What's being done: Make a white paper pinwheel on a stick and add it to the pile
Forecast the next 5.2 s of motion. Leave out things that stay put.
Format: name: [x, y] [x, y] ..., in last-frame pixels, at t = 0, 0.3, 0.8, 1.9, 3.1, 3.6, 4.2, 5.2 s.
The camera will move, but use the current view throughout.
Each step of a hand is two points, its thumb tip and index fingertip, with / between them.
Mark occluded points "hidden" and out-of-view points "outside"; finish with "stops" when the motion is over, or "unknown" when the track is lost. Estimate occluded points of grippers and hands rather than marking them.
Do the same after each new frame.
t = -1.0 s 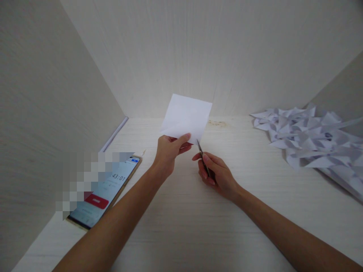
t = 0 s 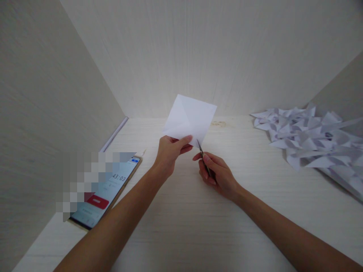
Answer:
white paper square: [189, 121] [190, 121] [190, 124] [193, 126] [197, 129] [197, 130] [198, 132] [194, 135]
left hand: [194, 137]/[191, 137] [194, 137]/[191, 137] [195, 138]/[191, 140] [198, 140]/[194, 140] [199, 144]/[196, 145] [200, 144]/[197, 146] [202, 146]/[199, 149] [184, 135]/[182, 138]
right hand: [201, 154]/[195, 159] [201, 154]/[196, 161] [201, 154]/[198, 162] [202, 153]/[199, 161] [203, 152]/[200, 161] [202, 153]/[201, 161] [203, 153]/[204, 161] [199, 157]/[198, 161]

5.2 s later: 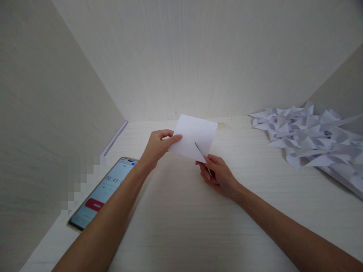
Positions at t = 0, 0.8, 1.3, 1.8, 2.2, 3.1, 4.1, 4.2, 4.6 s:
white paper square: [193, 138] [189, 122] [182, 121] [187, 124] [187, 124] [186, 126] [188, 128] stops
left hand: [184, 137]/[181, 140] [193, 138]/[189, 143] [190, 138]/[185, 143] [192, 140]/[188, 144] [192, 141]/[188, 145] [191, 139]/[187, 142] [193, 139]/[188, 143] [193, 140]/[189, 142] [194, 142]/[190, 143]

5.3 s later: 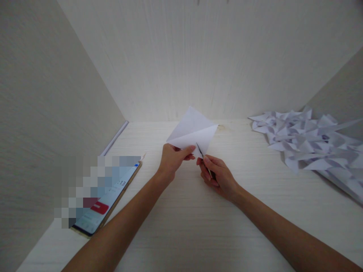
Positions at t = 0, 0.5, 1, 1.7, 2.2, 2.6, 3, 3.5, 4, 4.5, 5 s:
white paper square: [193, 133] [193, 133] [194, 135] [196, 137] [197, 138] [197, 139] [197, 138] [197, 138] [192, 141] [190, 142] [165, 112]
left hand: [197, 146]/[193, 149] [198, 147]/[193, 149] [193, 141]/[187, 140] [195, 144]/[190, 144] [197, 145]/[192, 145] [197, 145]/[191, 144] [197, 145]/[191, 143] [196, 146]/[191, 143] [183, 144]/[183, 144] [179, 144]/[178, 146] [171, 127]/[168, 130]

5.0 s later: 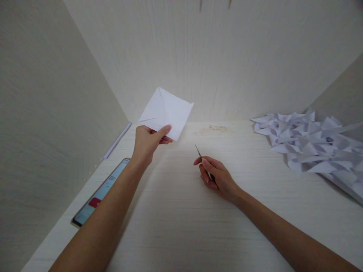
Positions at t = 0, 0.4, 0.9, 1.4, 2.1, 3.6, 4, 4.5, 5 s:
white paper square: [166, 114] [177, 123] [185, 127] [187, 128] [188, 128] [187, 131] [189, 131] [192, 133] [195, 135]
left hand: [172, 128]/[169, 131] [187, 136]/[183, 137] [193, 140]/[191, 139] [193, 142]/[192, 141] [194, 141]/[193, 143] [194, 142]/[192, 143] [195, 144]/[192, 145] [198, 148]/[195, 147] [200, 150]/[198, 151]

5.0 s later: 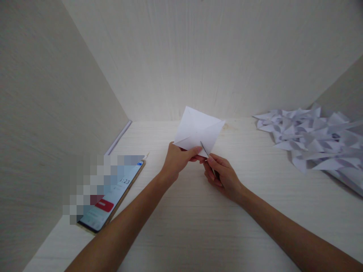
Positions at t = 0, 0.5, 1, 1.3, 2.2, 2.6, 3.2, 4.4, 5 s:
left hand: [204, 148]/[201, 149] [203, 147]/[201, 149] [201, 144]/[197, 145] [196, 140]/[190, 138] [196, 142]/[190, 139] [198, 142]/[190, 140] [198, 143]/[191, 141] [200, 145]/[194, 146] [200, 145]/[195, 147]

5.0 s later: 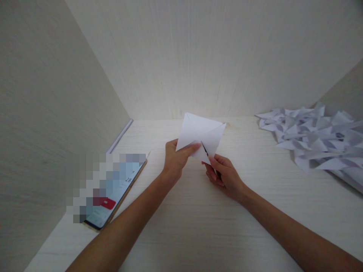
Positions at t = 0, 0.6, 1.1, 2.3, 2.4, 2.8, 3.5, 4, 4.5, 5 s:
white paper square: [200, 138] [199, 139] [199, 139] [195, 141] [195, 146] [189, 148] [186, 146] [189, 147] [178, 143] [171, 144]
small metal thread snips: [210, 159] [209, 160] [209, 160] [223, 149] [222, 148] [218, 151] [216, 152] [217, 153] [210, 155] [205, 169]
left hand: [202, 144]/[197, 146] [202, 145]/[195, 143] [202, 145]/[195, 142] [195, 151]/[190, 150] [200, 154]/[196, 155] [202, 155]/[199, 153] [200, 153]/[196, 153] [202, 155]/[199, 153] [193, 149]/[193, 153] [187, 145]/[188, 147]
right hand: [206, 156]/[205, 165] [206, 156]/[206, 165] [205, 157]/[206, 166] [208, 152]/[212, 158] [208, 152]/[212, 159] [207, 154]/[211, 165] [200, 160]/[205, 163] [202, 158]/[208, 165] [208, 151]/[202, 159] [197, 161]/[197, 170]

